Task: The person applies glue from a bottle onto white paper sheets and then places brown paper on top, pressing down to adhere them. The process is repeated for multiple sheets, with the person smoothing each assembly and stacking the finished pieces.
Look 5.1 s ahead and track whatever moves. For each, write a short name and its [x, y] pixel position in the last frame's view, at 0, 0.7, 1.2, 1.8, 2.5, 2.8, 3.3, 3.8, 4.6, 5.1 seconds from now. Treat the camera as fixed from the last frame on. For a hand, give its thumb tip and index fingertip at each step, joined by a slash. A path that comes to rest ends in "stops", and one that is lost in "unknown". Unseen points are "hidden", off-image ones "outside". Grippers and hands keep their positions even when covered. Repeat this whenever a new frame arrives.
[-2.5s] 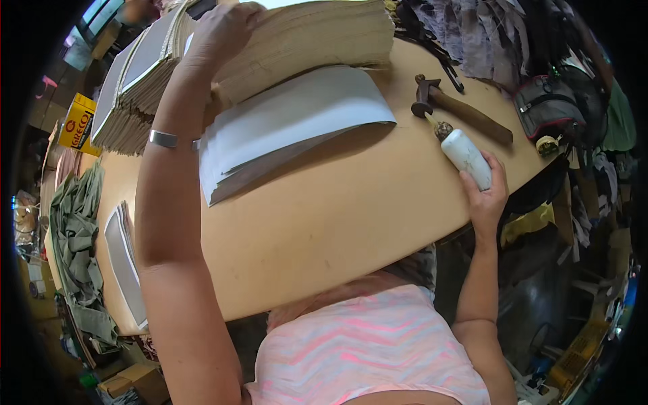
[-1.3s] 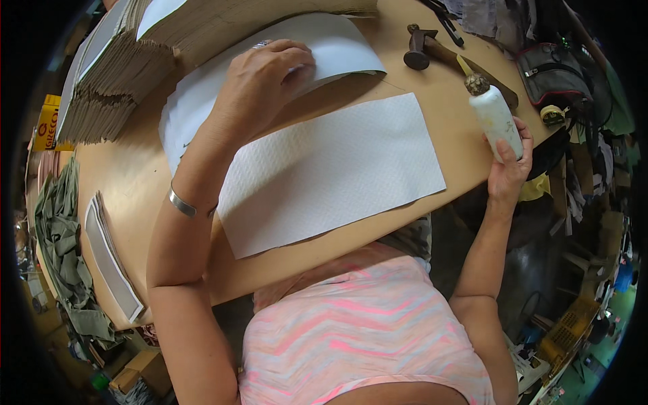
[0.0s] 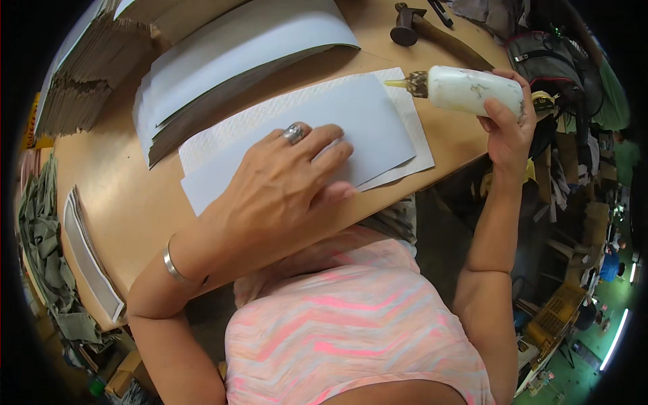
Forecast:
white glue bottle: [468, 91] [457, 88] [471, 85] [460, 91] [471, 115] [477, 128] [481, 150] [484, 142] [443, 177] [365, 222]
brown sheet with white back: [301, 157] [303, 160] [302, 162] [303, 162] [305, 161] [304, 158] [307, 159] [309, 142] [309, 131] [313, 134]
left hand: [340, 190]/[347, 148] [337, 158]/[363, 128] [338, 156]/[363, 128] [341, 154]/[364, 127] [341, 150]/[354, 124] [335, 139]/[344, 102] [331, 133]/[328, 87] [321, 92]/[333, 80] [326, 85]/[340, 73] [334, 78]/[348, 66]
right hand: [490, 100]/[495, 72] [478, 97]/[482, 59] [490, 97]/[496, 61] [478, 106]/[484, 65] [488, 132]/[498, 92] [491, 145]/[504, 105] [494, 170]/[511, 133] [495, 156]/[516, 125] [449, 197]/[486, 165] [372, 243]/[402, 209]

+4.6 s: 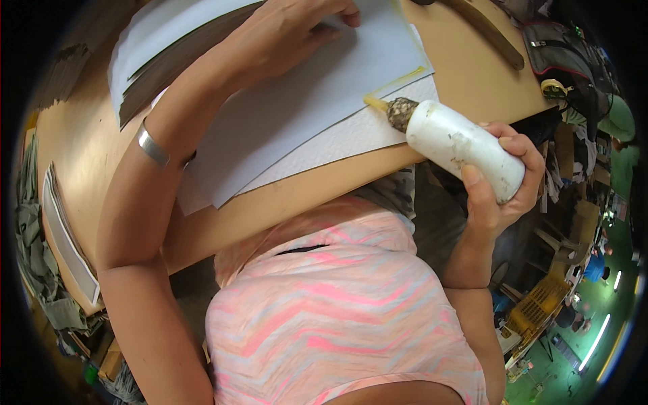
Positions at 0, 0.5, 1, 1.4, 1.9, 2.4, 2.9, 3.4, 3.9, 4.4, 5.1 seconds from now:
white glue bottle: [459, 146] [368, 188] [317, 197] [474, 121] [477, 126] [484, 124] [464, 73] [475, 107] [483, 113] [494, 124] [470, 147]
brown sheet with white back: [304, 86] [308, 91] [314, 86] [242, 97] [267, 149] [273, 154] [279, 126] [281, 126] [285, 102] [299, 96] [308, 97]
left hand: [328, 34]/[345, 22] [337, 28]/[354, 17] [339, 19]/[356, 14] [156, 106]/[153, 58] [216, 202]/[213, 178] [310, 108]/[303, 78] [311, 75]/[315, 42] [305, 73]/[308, 45] [314, 47]/[308, 27] [337, 26]/[336, 14] [335, 17]/[336, 4]
right hand: [465, 169]/[508, 138] [374, 215]/[419, 175] [343, 219]/[365, 153] [512, 142]/[500, 110] [510, 142]/[508, 108] [510, 142]/[519, 105] [481, 89]/[497, 54] [491, 123]/[509, 84] [499, 126]/[516, 90] [507, 140]/[530, 111] [479, 168]/[515, 146]

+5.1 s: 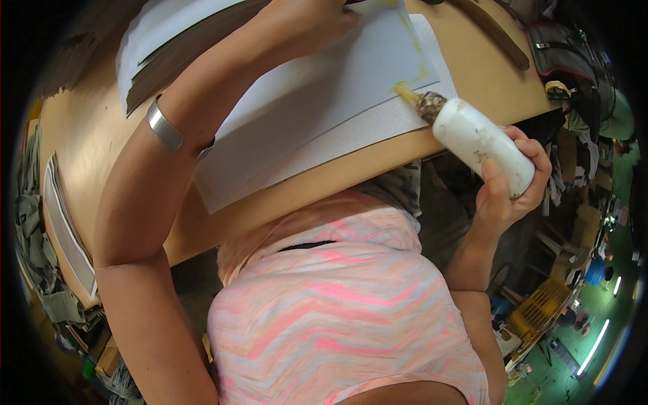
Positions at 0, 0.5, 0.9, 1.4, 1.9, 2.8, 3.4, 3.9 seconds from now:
white glue bottle: [478, 143] [380, 181] [282, 221] [468, 152] [499, 132] [496, 75] [503, 64] [503, 64]
brown sheet with white back: [319, 89] [311, 94] [320, 92] [313, 94] [316, 91] [317, 82] [333, 91] [306, 71]
left hand: [348, 11]/outside [347, 8]/outside [347, 8]/outside [349, 14]/outside [345, 18]/[347, 2] [347, 23]/[352, 11] [365, 37]/[371, 21] outside
right hand: [487, 162]/[521, 142] [389, 204]/[437, 161] [308, 240]/[320, 206] [469, 176]/[515, 152] [500, 145]/[534, 134] [494, 91]/[518, 77] [444, 67]/[470, 47] outside

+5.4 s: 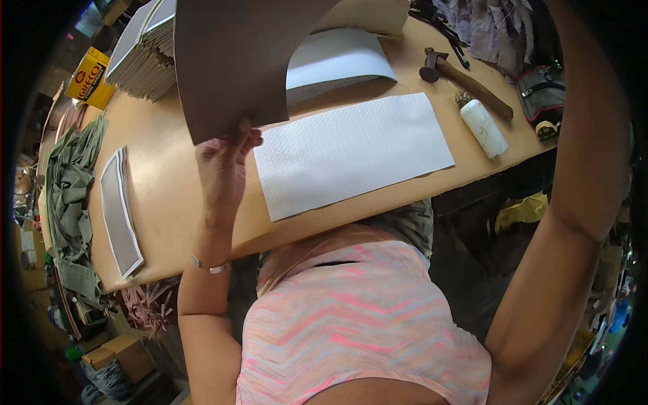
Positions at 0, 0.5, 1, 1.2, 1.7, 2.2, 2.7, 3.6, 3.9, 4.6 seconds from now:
brown sheet with white back: [248, 35] [348, 145] [351, 155] [351, 158] [353, 159] [348, 162] [347, 160] [356, 152] stops
left hand: [242, 129]/[241, 123] [251, 154]/[236, 140] [268, 173]/[248, 157] [264, 176]/[255, 162] [257, 182]/[257, 171] [260, 181]/[260, 172] [267, 181]/[267, 167] [324, 196]/[326, 151] [323, 198]/[324, 154] [277, 195]/[264, 149]

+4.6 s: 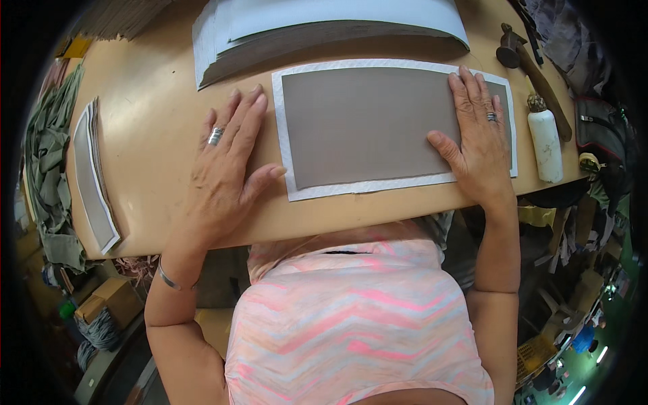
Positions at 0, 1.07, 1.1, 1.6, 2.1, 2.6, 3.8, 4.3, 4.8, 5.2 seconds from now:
white glue bottle: [545, 143] [545, 143] [545, 143] [545, 143] [569, 169] [546, 195] [545, 204] [544, 205] [527, 216] [525, 216]
brown sheet with white back: [397, 126] [397, 126] [397, 126] [397, 126] [397, 126] [415, 106] [420, 102] [424, 104] [420, 104] [420, 118]
left hand: [284, 167]/[271, 101] [280, 171]/[292, 120] [280, 171]/[293, 121] [355, 194]/[349, 114] [457, 155]/[473, 145] [460, 142]/[470, 139] [470, 124]/[477, 119] [475, 129]/[491, 124] [470, 127]/[485, 121] [399, 147]/[415, 135]
right hand: [423, 134]/[451, 76] [373, 142]/[397, 66] [356, 149]/[377, 71] [506, 143]/[536, 121] [560, 185]/[567, 169] [558, 220]/[549, 192] [541, 213]/[570, 208] [540, 213]/[568, 209] [515, 228]/[554, 216] [516, 228]/[553, 217]

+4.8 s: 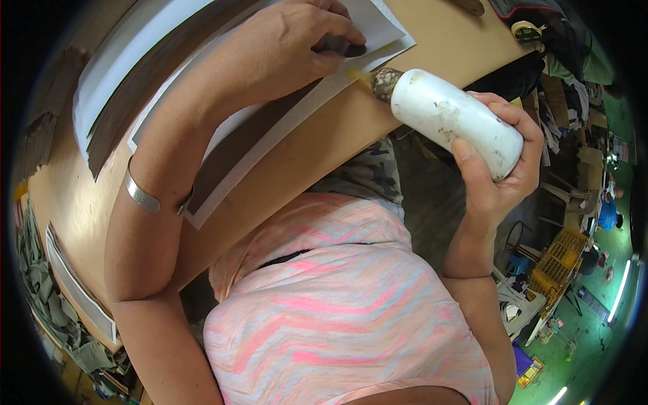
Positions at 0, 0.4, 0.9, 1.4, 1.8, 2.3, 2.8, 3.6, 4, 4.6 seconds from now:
white glue bottle: [451, 119] [446, 121] [421, 140] [328, 195] [265, 235] [321, 194] [485, 115] [508, 119] [475, 100] [429, 110]
white textured sheet: [281, 109] [281, 109] [281, 109] [281, 109] [281, 109] [281, 109] [281, 109] [270, 67] [176, 121] [182, 128]
brown sheet with white back: [261, 71] [270, 83] [266, 78] [251, 86] [246, 88] [244, 86] [258, 86] [270, 67] [177, 121] [175, 126]
left hand: [328, 57]/[349, 41] [258, 126]/[261, 106] [253, 114]/[262, 100] [258, 109]/[256, 105] [256, 106]/[252, 102] [260, 106]/[262, 98] [286, 146]/[299, 89] outside [79, 85]/[68, 67] [266, 131]/[255, 117]
right hand: [452, 142]/[499, 103] [452, 142]/[499, 105] [433, 159]/[488, 116] [362, 214]/[407, 154] [323, 249]/[325, 201] [364, 218]/[404, 155] [516, 132]/[494, 108] [520, 139]/[494, 100] [506, 114]/[477, 92] [455, 129]/[479, 79]

